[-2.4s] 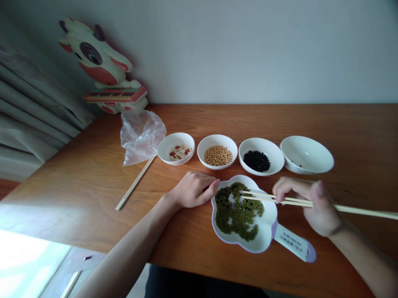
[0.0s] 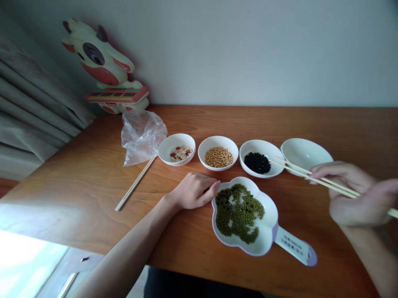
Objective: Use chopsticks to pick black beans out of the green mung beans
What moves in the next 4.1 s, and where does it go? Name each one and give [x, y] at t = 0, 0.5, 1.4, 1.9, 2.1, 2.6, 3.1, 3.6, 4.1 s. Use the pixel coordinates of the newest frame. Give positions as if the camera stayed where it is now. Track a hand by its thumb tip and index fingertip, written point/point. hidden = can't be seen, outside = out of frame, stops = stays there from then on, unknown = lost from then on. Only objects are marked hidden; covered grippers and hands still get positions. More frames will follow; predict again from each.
pair of wooden chopsticks: [339, 188] [329, 220] [321, 218] [319, 209] [321, 205] [336, 198] [326, 210] [323, 209] [326, 210]
right hand: outside/[322, 182] [349, 215]/[297, 219] [320, 209]/[283, 214] [314, 192]/[281, 208] [316, 187]/[282, 207] [383, 175]/[304, 197] [340, 195]/[294, 211] [318, 192]/[288, 209] [335, 195]/[292, 212]

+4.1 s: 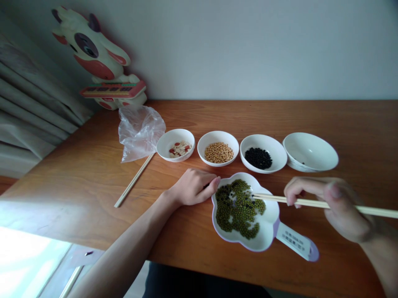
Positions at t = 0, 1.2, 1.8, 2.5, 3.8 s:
pair of wooden chopsticks: [330, 205] [325, 207] [325, 206] [329, 206] [319, 208]
right hand: [340, 189]/[294, 207] [328, 192]/[285, 205] [326, 191]/[284, 205] [322, 191]/[285, 204] [343, 193]/[283, 202]

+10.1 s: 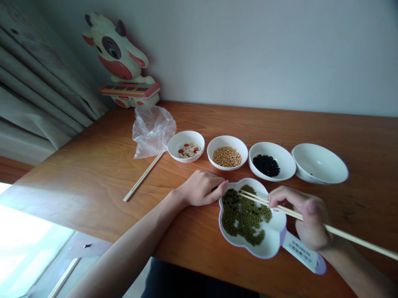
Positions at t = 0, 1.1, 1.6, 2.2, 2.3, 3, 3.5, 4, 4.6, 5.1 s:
pair of wooden chopsticks: [315, 223] [344, 195] [330, 217] [337, 215] [336, 215] [337, 220] [337, 220] [337, 221] [337, 222] [348, 216]
right hand: [308, 203]/[274, 212] outside/[324, 187] [351, 201]/[296, 220] [364, 201]/[304, 218] [359, 202]/[303, 219] [339, 204]/[295, 220] [350, 208]/[299, 221] [345, 207]/[298, 223] [344, 209]/[296, 223] outside/[319, 212]

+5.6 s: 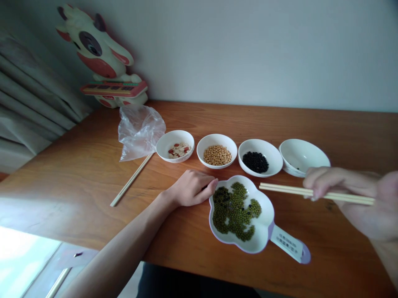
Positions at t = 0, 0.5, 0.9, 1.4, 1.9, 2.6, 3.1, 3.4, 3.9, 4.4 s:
pair of wooden chopsticks: [339, 197] [318, 212] [315, 215] [313, 214] [314, 211] [326, 209] [322, 213] [318, 216] stops
right hand: outside/[315, 198] [337, 201]/[291, 216] [326, 205]/[284, 217] [321, 205]/[278, 215] [318, 196]/[280, 213] [363, 189]/[304, 215] [337, 197]/[293, 220] [330, 208]/[287, 219] [321, 202]/[284, 217] [323, 207]/[282, 216]

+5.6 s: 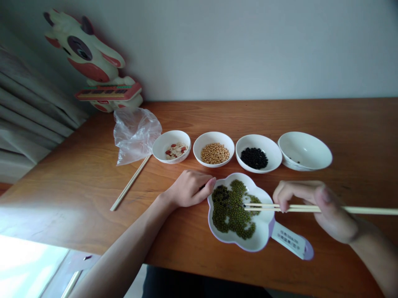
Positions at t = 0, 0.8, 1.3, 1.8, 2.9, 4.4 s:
pair of wooden chopsticks: [322, 209] [321, 211] [337, 180] [299, 200] [300, 206] [291, 210]
flower-shaped white and purple dish with handle: [241, 212] [241, 212] [241, 212] [241, 212] [229, 217] [229, 218]
left hand: [214, 183]/[203, 193] [215, 183]/[205, 193] [215, 184]/[204, 193] [216, 201]/[198, 207] [218, 176]/[211, 185] [213, 179]/[203, 189]
right hand: [331, 194]/[287, 216] [319, 200]/[284, 216] outside/[318, 171] [304, 174]/[275, 197] [313, 182]/[278, 209] [319, 196]/[268, 212]

